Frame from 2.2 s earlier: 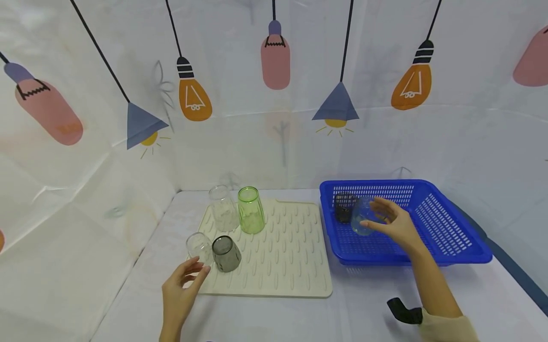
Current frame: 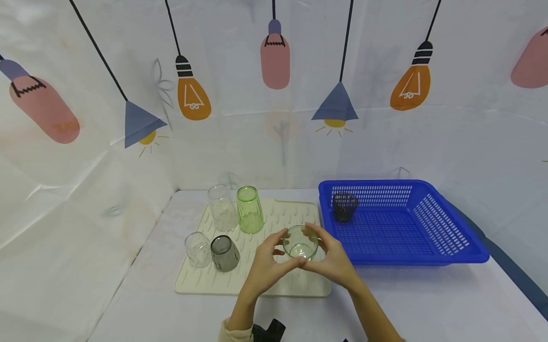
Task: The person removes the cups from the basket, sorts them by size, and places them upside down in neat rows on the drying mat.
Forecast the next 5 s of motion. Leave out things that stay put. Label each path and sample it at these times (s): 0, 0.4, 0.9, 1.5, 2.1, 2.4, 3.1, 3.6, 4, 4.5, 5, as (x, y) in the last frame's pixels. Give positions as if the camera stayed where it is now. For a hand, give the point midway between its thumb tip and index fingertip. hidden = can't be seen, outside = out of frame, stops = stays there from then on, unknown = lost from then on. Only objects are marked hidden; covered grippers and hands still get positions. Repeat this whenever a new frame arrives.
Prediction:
short pale green glass: (301, 244) (295, 246) (295, 247) (294, 244) (301, 243) (303, 242) (296, 240) (287, 241) (278, 242) (268, 245) (258, 249)
left hand: (297, 246) (297, 245) (297, 245) (288, 241) (287, 241) (282, 247) (227, 277) (185, 286) (190, 288) stops
right hand: (302, 245) (297, 248) (294, 250) (304, 249) (306, 247) (308, 245) (304, 241) (292, 241) (282, 240) (269, 243) (258, 246)

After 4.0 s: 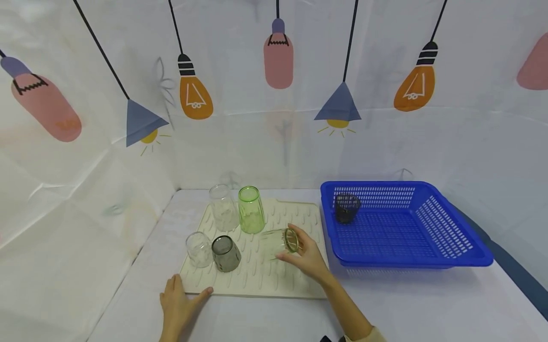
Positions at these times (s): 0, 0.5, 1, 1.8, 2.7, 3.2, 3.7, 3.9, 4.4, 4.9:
short pale green glass: (279, 243) (269, 245) (259, 249) (253, 256) stops
right hand: (284, 241) (271, 244) (260, 247) (249, 253) (274, 239) (321, 208) (343, 196) (348, 196) (351, 200) (344, 211)

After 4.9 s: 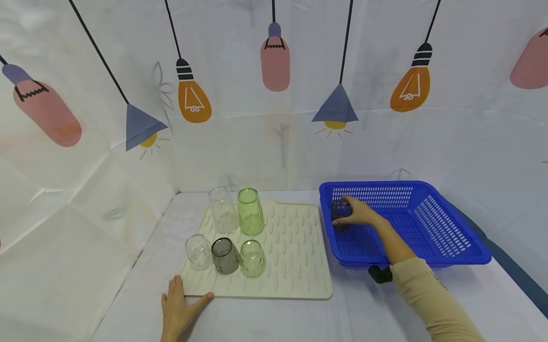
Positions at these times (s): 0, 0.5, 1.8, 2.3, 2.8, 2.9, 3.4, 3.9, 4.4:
short amber glass: (342, 213) (343, 214) (358, 226) (347, 236) (329, 245) (326, 246) (313, 251) (306, 253) (303, 253)
left hand: (191, 291) (191, 291) (214, 274) (251, 266) (278, 257) (284, 255) (307, 254) stops
right hand: (343, 211) (343, 213) (360, 222) (351, 232) (331, 243) (327, 245) (315, 251) (310, 254) (307, 254)

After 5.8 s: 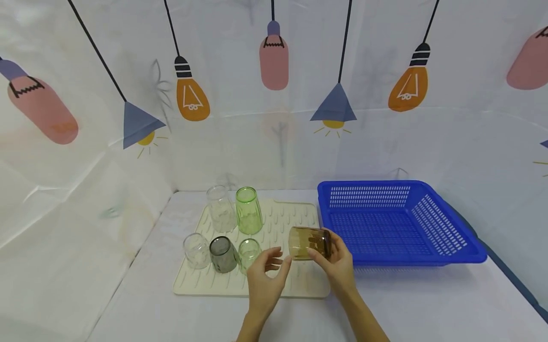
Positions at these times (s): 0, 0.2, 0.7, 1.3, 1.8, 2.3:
short amber glass: (309, 243) (306, 244) (299, 248) (284, 255) (279, 259) (275, 259)
left hand: (286, 257) (274, 269) (209, 287) (186, 295) unknown
right hand: (317, 244) (314, 244) (302, 247) (286, 251) (278, 256) (272, 257)

